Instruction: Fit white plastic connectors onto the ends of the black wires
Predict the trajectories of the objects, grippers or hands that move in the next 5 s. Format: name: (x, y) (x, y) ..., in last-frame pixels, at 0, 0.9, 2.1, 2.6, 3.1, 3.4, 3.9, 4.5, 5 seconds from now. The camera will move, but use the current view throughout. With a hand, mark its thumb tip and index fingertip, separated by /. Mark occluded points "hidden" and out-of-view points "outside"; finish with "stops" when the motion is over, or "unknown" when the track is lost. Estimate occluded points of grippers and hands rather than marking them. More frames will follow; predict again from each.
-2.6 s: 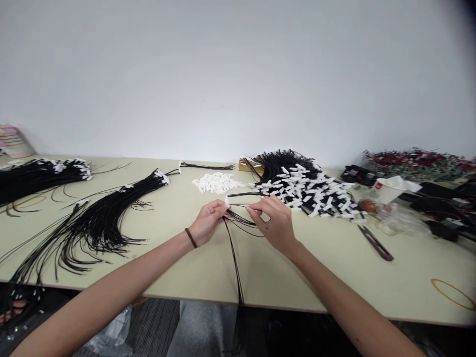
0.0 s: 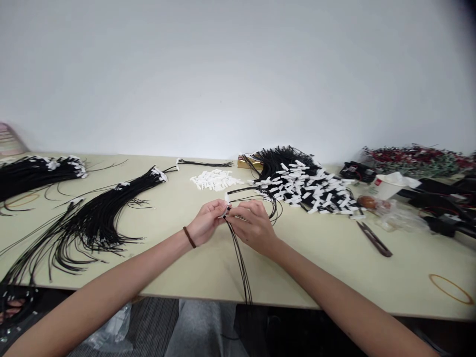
black wire harness with white connectors: (239, 203) (239, 215) (239, 217) (238, 218) (240, 225) (240, 223) (242, 206) (243, 212) (238, 213)
right hand: (231, 220)/(226, 222) (252, 205)/(248, 208) (250, 206)/(249, 211) (251, 205)/(248, 207) (243, 213)/(242, 218) (243, 213)/(239, 212) (231, 226)/(223, 225) (291, 178)/(287, 174) (248, 207)/(249, 211)

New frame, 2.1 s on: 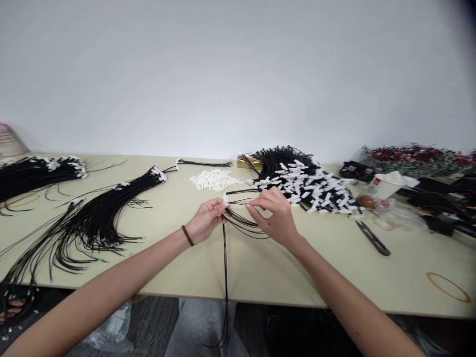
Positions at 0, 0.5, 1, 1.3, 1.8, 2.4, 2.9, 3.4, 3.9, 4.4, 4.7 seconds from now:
black wire harness with white connectors: (238, 216) (238, 217) (240, 224) (239, 223) (242, 206) (242, 211) (238, 212) (238, 212) (238, 217) (240, 224) (236, 216)
left hand: (229, 205)/(228, 208) (229, 205)/(229, 209) (234, 210)/(232, 217) (232, 208)/(232, 213) (231, 207)/(230, 211) (228, 202)/(226, 206) (228, 203)/(227, 206) (227, 203)/(226, 206) (230, 205)/(228, 210) (234, 211)/(233, 217) (230, 205)/(230, 209)
right hand: (249, 205)/(248, 211) (250, 204)/(247, 207) (242, 213)/(241, 217) (242, 212)/(239, 212) (230, 226)/(223, 225) (290, 177)/(285, 174) (247, 206)/(248, 211) (246, 208)/(248, 215) (246, 206)/(248, 215) (243, 210)/(243, 217) (240, 213)/(234, 211)

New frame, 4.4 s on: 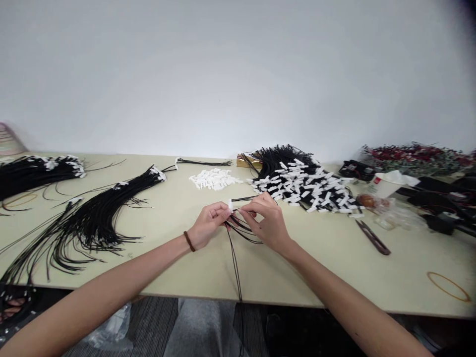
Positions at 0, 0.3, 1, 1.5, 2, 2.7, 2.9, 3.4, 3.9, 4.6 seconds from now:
black wire harness with white connectors: (239, 224) (235, 216) (240, 202) (242, 208) (237, 211) (238, 213) (238, 215) (238, 222) stops
left hand: (233, 211)/(232, 216) (229, 204)/(229, 209) (227, 202)/(225, 206) (225, 200)/(225, 204) (225, 200)/(225, 205) (225, 201)/(225, 206) (226, 202)/(226, 207) (230, 206)/(229, 212) stops
right hand: (242, 210)/(242, 217) (239, 213)/(233, 210) (233, 221)/(225, 222) (269, 189)/(265, 186) (250, 208)/(247, 209) (252, 204)/(249, 206) (250, 204)/(248, 206) (244, 209)/(241, 214) stops

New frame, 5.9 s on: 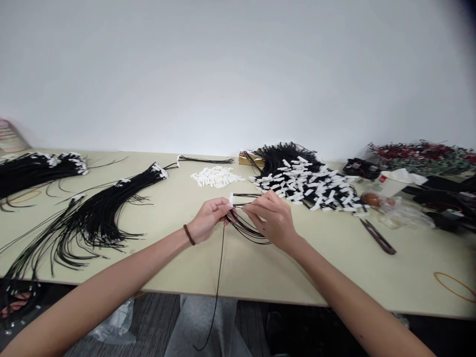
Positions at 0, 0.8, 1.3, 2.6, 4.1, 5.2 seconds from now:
black wire harness with white connectors: (242, 220) (247, 202) (244, 204) (240, 216) (243, 221) (253, 232)
left hand: (234, 205)/(233, 212) (228, 198)/(228, 202) (226, 196)/(225, 201) (233, 203)/(232, 208) (236, 207)/(235, 213) (236, 209)/(236, 214)
right hand: (247, 208)/(245, 215) (229, 229)/(218, 231) (290, 177)/(286, 170) (245, 209)/(245, 217) (241, 210)/(245, 219) (242, 204)/(232, 197)

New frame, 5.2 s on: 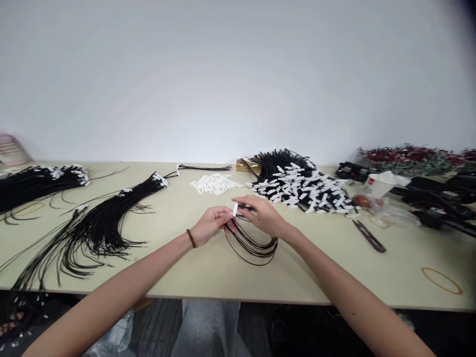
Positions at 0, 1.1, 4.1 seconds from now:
black wire harness with white connectors: (251, 236) (299, 251) (78, 152)
left hand: (234, 214)/(235, 219) (229, 214)/(231, 214) (74, 157)/(75, 153)
right hand: (240, 210)/(230, 203) (440, 279)/(385, 244) unknown

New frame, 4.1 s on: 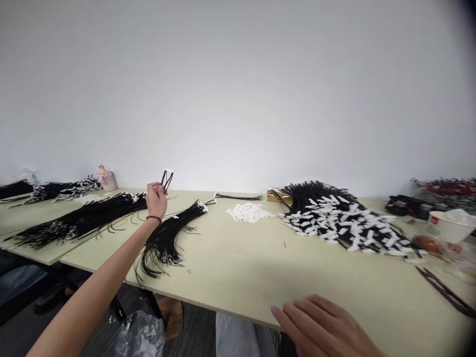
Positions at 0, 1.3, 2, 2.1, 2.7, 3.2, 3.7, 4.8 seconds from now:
black wire bundle with one white connector: hidden (305, 267) (292, 282) (290, 282) (280, 281) (278, 284) (284, 289) (284, 287)
left hand: (162, 188)/(162, 185) (316, 301)/(340, 324) (276, 236)/(276, 242) (276, 237)/(275, 244) (273, 236)/(270, 242) (265, 230)/(271, 239) (271, 236)/(273, 241) (273, 233)/(270, 238)

